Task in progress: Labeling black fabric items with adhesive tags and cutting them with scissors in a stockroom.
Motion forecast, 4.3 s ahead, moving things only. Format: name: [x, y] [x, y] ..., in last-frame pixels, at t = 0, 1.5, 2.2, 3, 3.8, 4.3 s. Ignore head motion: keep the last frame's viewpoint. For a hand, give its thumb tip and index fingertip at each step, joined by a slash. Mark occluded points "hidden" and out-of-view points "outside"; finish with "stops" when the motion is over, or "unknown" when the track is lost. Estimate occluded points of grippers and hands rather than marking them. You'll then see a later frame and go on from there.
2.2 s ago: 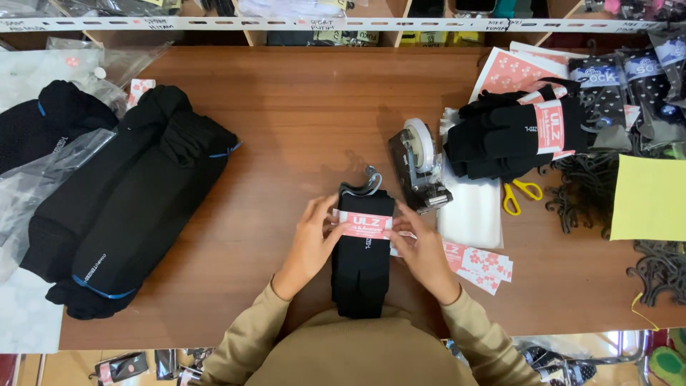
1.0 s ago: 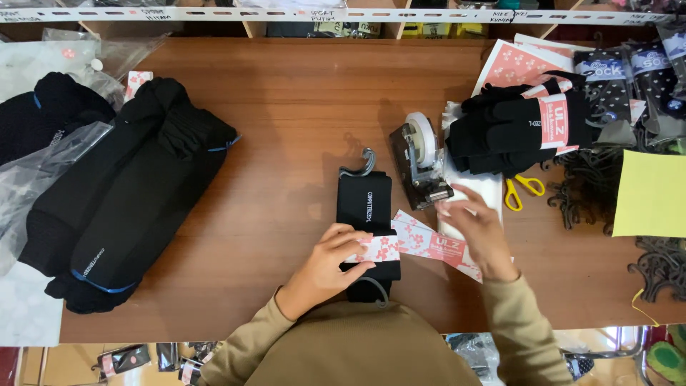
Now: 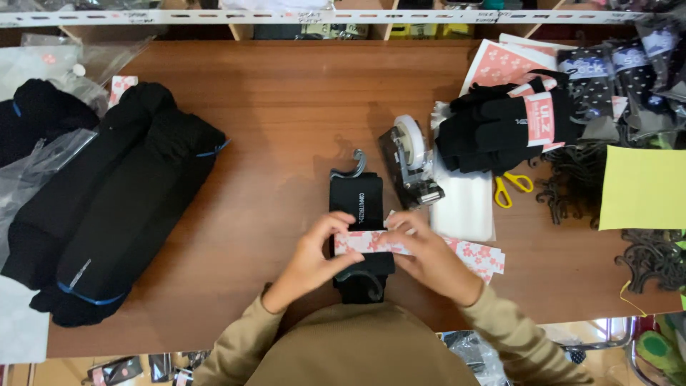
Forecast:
black sock pair with hook: [362, 263] [504, 120] stops
black sock pair with hook: [356, 200] [356, 200] [346, 247] [356, 264] [361, 269] [362, 269]
pink floral paper label: [362, 242] [533, 114] stops
pink floral paper label: hidden [385, 278] [353, 219] [360, 246] stops
left hand: [355, 251]/[345, 235] [372, 297]/[378, 240] [331, 217]/[325, 216] [335, 253]/[359, 252] [360, 259]/[350, 258] [362, 258]/[348, 255]
right hand: [393, 254]/[380, 229] [407, 279]/[398, 270] [380, 226]/[381, 217] [392, 247]/[374, 249] [436, 207]/[436, 206] [377, 247]/[387, 220]

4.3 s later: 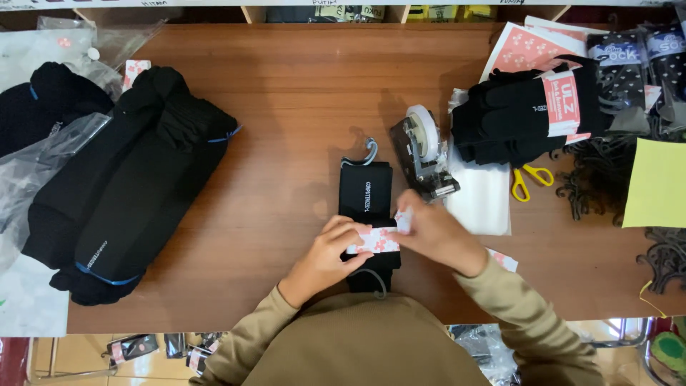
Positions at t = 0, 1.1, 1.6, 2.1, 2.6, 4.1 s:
black sock pair with hook: [373, 263] [535, 104] stops
black sock pair with hook: [366, 194] [366, 194] [366, 194] [366, 194] [360, 242] [365, 264]
pink floral paper label: [375, 240] [573, 93] stops
pink floral paper label: hidden [451, 248] [427, 261] [360, 211] [362, 211] [367, 242]
left hand: [373, 251]/[359, 247] [399, 243]/[389, 178] [388, 300]/[390, 229] [323, 205]/[321, 197] [344, 210]/[338, 185] [368, 253]/[359, 246]
right hand: [388, 239]/[400, 212] [454, 261]/[460, 243] [437, 258]/[429, 246] [402, 217]/[393, 204] [382, 217]/[390, 193] [420, 216]/[415, 216]

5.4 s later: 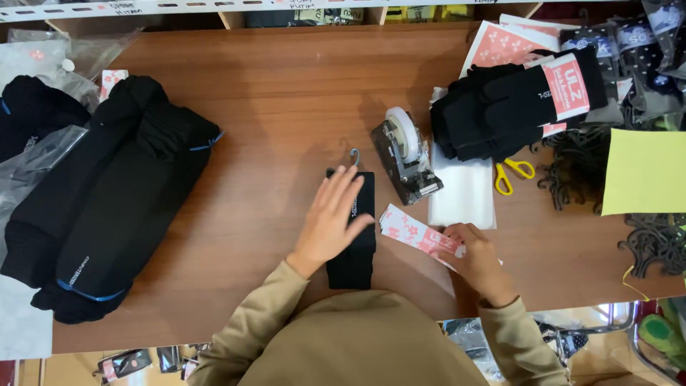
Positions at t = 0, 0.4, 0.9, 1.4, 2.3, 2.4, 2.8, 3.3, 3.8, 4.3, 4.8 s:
black sock pair with hook: [352, 234] [345, 242] [342, 244] [346, 242] [348, 268] [350, 270] [349, 269] [350, 269] [349, 261] [529, 98] [529, 98]
pink floral paper label: [437, 243] [437, 244] [339, 218] [341, 211] [347, 247] [348, 249] [352, 247] [351, 247] [453, 168] [565, 81] [565, 81]
left hand: [369, 218]/[360, 179] [380, 263]/[367, 201] [304, 219]/[300, 208] [328, 213]/[318, 205] [328, 259]/[342, 255] [344, 262]/[341, 254] [349, 259]/[343, 253] [350, 259]/[342, 253] [324, 225]/[324, 214] [335, 211]/[337, 188] [373, 241]/[359, 187]
right hand: [439, 255]/[445, 235] [451, 248]/[452, 244] [388, 222]/[383, 202] [364, 214]/[370, 197] [448, 195]/[442, 187] [440, 182]/[432, 176] [434, 205]/[433, 203] [366, 240]/[363, 225] [379, 246]/[374, 231] [500, 223]/[505, 202] [454, 249]/[453, 241]

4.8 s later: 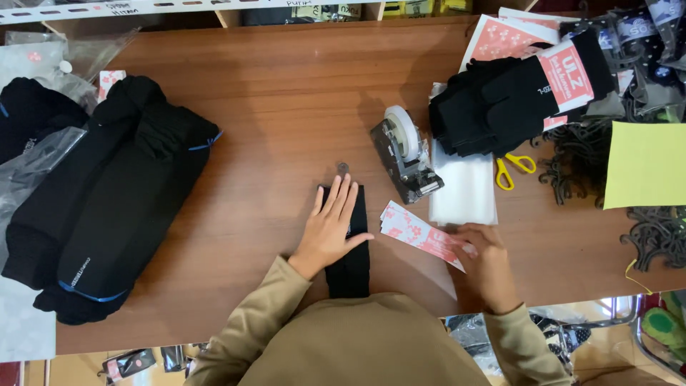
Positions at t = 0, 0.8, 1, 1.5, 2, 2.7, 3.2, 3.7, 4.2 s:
black sock pair with hook: [346, 242] [346, 242] [346, 242] [344, 245] [346, 263] stops
pink floral paper label: [439, 243] [337, 207] [338, 209] [339, 212] [342, 240] [349, 241] stops
left hand: [374, 238]/[358, 185] [296, 208]/[302, 204] [306, 214]/[313, 209] [320, 216]/[313, 193] [318, 249]/[338, 243] [345, 253]/[339, 247] [346, 254]/[340, 249] stops
right hand: [455, 245]/[454, 237] [372, 207]/[368, 195] [369, 210]/[364, 205] [363, 213]/[365, 189] [376, 239]/[354, 245] [429, 198]/[428, 196] [436, 193]/[436, 195] [426, 205]/[431, 203] [380, 236]/[374, 225]

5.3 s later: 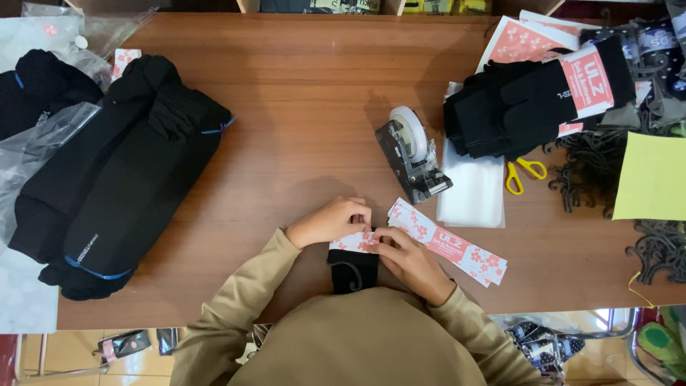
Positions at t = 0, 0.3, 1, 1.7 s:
black sock pair with hook: [354, 263] [403, 255] [469, 190] [544, 117]
pink floral paper label: [355, 242] [396, 246] [476, 180] [571, 102]
stack of labeled black socks: [509, 118] [509, 118] [497, 101] [499, 92]
left hand: [364, 227]/[367, 228] [340, 194]/[341, 197] [275, 192]/[270, 211] [274, 193]/[270, 210]
right hand: [381, 252]/[365, 251] [449, 242]/[449, 224] [487, 40]/[510, 20] [411, 61]/[422, 58]

